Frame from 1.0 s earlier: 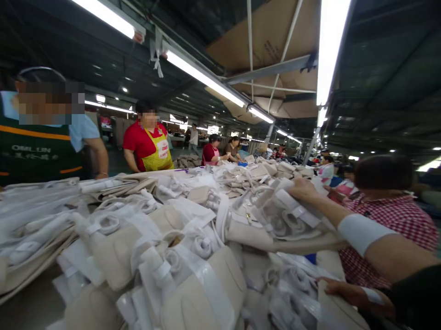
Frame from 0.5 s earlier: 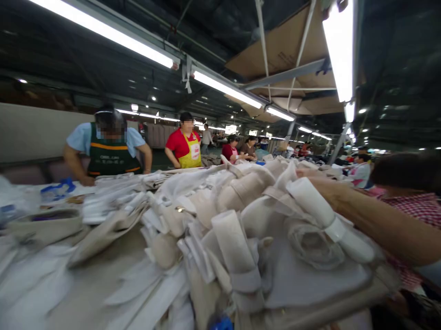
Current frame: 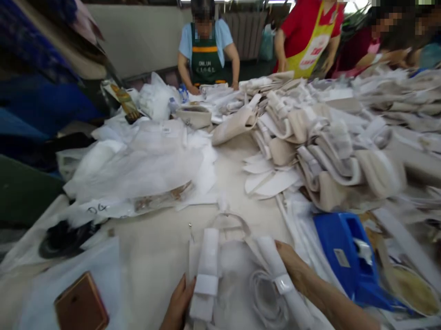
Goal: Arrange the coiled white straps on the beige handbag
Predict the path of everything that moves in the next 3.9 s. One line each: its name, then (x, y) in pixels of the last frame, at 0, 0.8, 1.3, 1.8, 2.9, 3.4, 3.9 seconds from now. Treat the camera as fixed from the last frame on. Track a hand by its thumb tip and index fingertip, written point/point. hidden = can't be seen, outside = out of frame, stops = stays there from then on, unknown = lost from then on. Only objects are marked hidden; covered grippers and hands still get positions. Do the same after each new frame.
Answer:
beige handbag with coiled white straps: (238, 307) outside outside outside (210, 319) outside (207, 329)
left hand: (197, 273)/(198, 270) (183, 286)/(179, 290) unknown
right hand: (261, 247)/(256, 244) (268, 313)/(261, 286) outside outside/(277, 316) (243, 311)/(244, 304) (238, 316)/(242, 295) outside/(203, 324)

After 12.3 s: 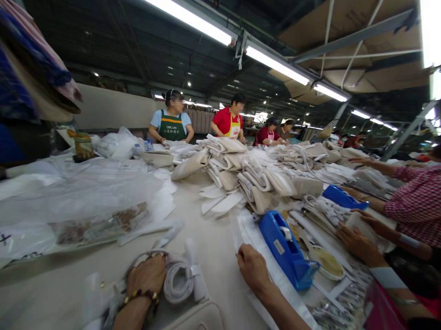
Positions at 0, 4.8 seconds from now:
left hand: (159, 259)/(162, 269) (180, 241)/(177, 226)

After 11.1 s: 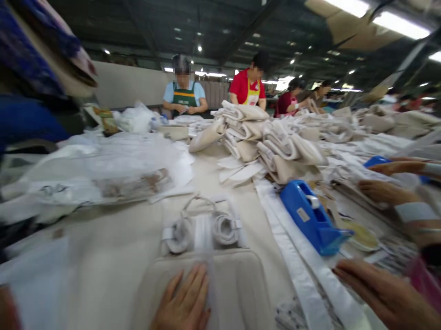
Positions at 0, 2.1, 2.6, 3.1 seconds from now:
piece of clear tape: hidden (330, 219) (345, 251) (262, 312)
right hand: (336, 282)/(329, 276) (331, 218)/(328, 224) (346, 255)/(342, 263) (254, 314)/(262, 328)

